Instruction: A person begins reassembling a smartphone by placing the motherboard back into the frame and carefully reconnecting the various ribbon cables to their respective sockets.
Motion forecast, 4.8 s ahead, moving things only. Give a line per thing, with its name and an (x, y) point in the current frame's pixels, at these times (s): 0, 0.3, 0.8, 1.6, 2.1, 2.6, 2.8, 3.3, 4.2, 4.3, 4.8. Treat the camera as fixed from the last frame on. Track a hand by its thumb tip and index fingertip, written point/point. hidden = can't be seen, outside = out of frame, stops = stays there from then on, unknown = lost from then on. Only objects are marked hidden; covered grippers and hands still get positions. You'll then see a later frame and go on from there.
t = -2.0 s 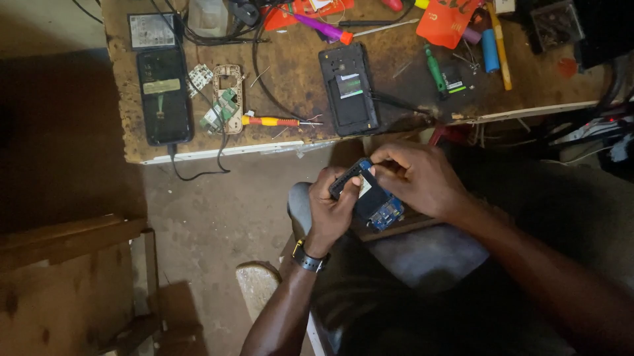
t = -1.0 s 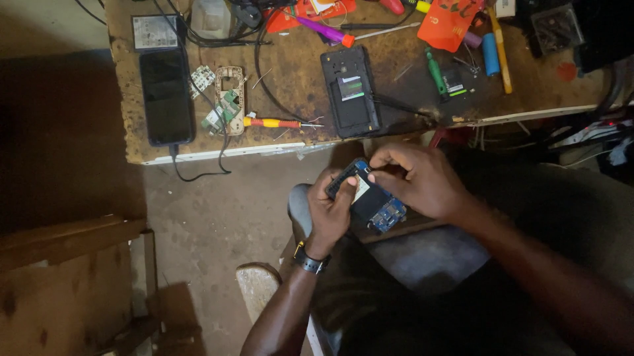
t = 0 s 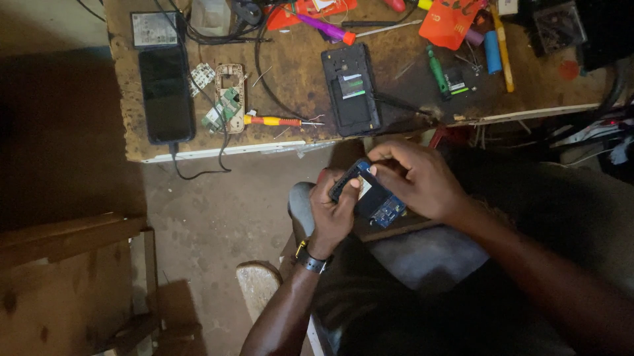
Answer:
right hand: (378, 166)/(371, 157) (377, 168)/(367, 160) (375, 171)/(367, 160) (375, 170)/(367, 160) (375, 174)/(366, 167) (376, 168)/(367, 163) (376, 170)/(369, 162) (375, 172)/(364, 160) (371, 178)/(374, 169) (370, 180)/(372, 170) (370, 178)/(377, 168)

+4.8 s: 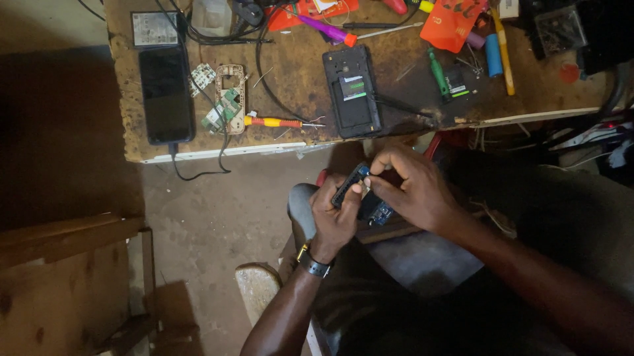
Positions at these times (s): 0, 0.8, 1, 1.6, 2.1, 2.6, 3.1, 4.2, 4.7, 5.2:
opened smartphone frame with blue motherboard: (366, 196) (368, 197) (368, 197) (368, 198) (365, 202) (367, 202) (367, 202) (359, 187) (367, 174) (369, 167)
left hand: (354, 184)/(354, 191) (351, 181)/(351, 193) (351, 179)/(352, 191) (353, 181)/(353, 193) (348, 177)/(349, 185) (349, 178)/(350, 186) (349, 177)/(349, 186) (321, 167)/(327, 169) (330, 161)/(339, 163) (332, 164)/(341, 164)
right hand: (370, 179)/(377, 169) (376, 171)/(371, 163) (372, 172)/(364, 162) (379, 170)/(369, 163) (371, 177)/(362, 173) (379, 176)/(372, 160) (376, 171)/(368, 164) (377, 168)/(371, 157) (386, 159)/(382, 138) (387, 157)/(386, 122)

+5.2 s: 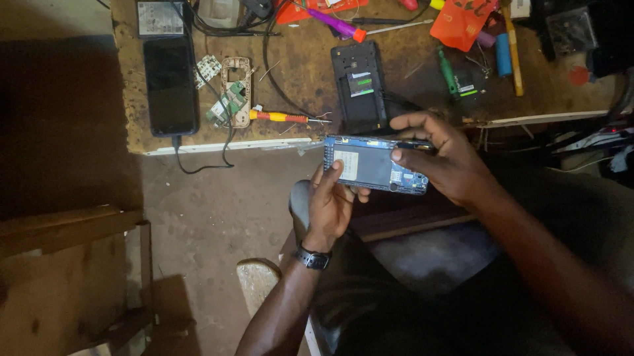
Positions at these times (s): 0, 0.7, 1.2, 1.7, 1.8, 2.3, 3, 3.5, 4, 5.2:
right hand: (394, 155)/(394, 120) (394, 154)/(394, 130) (393, 155)/(391, 135) (392, 157)/(388, 136) (392, 158)/(388, 138) (391, 161)/(387, 140) (389, 163)/(386, 141) (390, 163)/(386, 143) (393, 162)/(389, 142) (403, 145)/(389, 139)

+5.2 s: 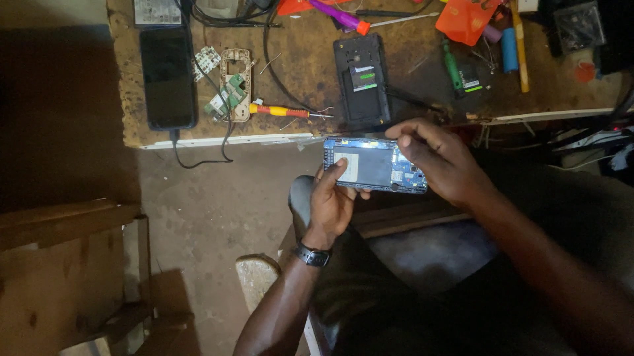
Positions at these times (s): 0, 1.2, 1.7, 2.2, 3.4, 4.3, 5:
right hand: (407, 141)/(393, 134) (401, 146)/(389, 139) (400, 147)/(388, 138) (399, 148)/(389, 139) (451, 111)/(413, 113) (429, 127)/(426, 110) (425, 126)/(423, 107)

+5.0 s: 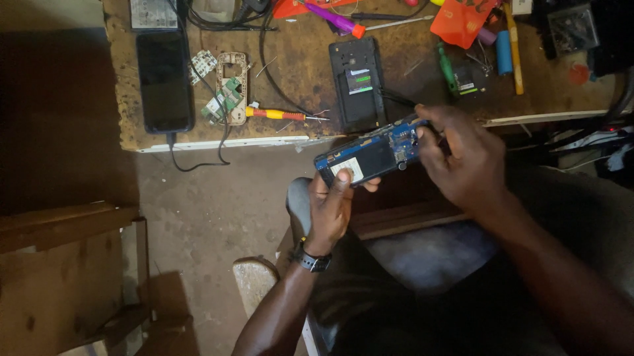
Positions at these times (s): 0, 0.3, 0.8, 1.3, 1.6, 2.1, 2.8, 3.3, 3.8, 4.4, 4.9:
left hand: (344, 169)/(354, 162) (345, 171)/(355, 162) (336, 168)/(347, 159) (334, 168)/(346, 159) (334, 164)/(345, 156) (331, 164)/(343, 154) (337, 166)/(346, 160) (343, 168)/(351, 160) (343, 169)/(353, 162) (351, 173)/(358, 166) (349, 172)/(358, 167)
right hand: (421, 127)/(419, 108) (420, 127)/(418, 110) (416, 129)/(410, 121) (416, 131)/(410, 127) (410, 138)/(411, 140) (425, 137)/(421, 125) (426, 130)/(429, 123) (419, 134)/(427, 124) (421, 134)/(426, 123) (426, 135)/(431, 124) (421, 139)/(427, 129)

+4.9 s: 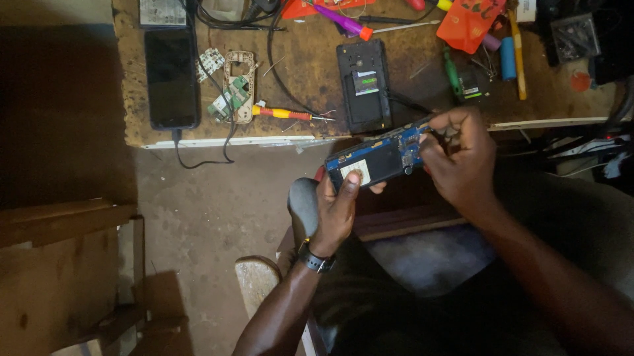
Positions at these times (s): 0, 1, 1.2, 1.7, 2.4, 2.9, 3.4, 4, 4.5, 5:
opened smartphone frame with blue motherboard: (379, 159) (381, 161) (383, 166) (370, 189) (373, 194) stops
left hand: (354, 172)/(363, 167) (342, 171)/(360, 164) (349, 172)/(364, 166) (358, 171)/(359, 173) (375, 175)/(373, 183) (377, 175)/(374, 188) (379, 176)/(375, 187) stops
right hand: (426, 142)/(432, 132) (420, 132)/(421, 118) (412, 136)/(410, 125) (387, 171)/(380, 163) (390, 170)/(378, 161) (388, 175)/(385, 158) (387, 173)/(378, 161) stops

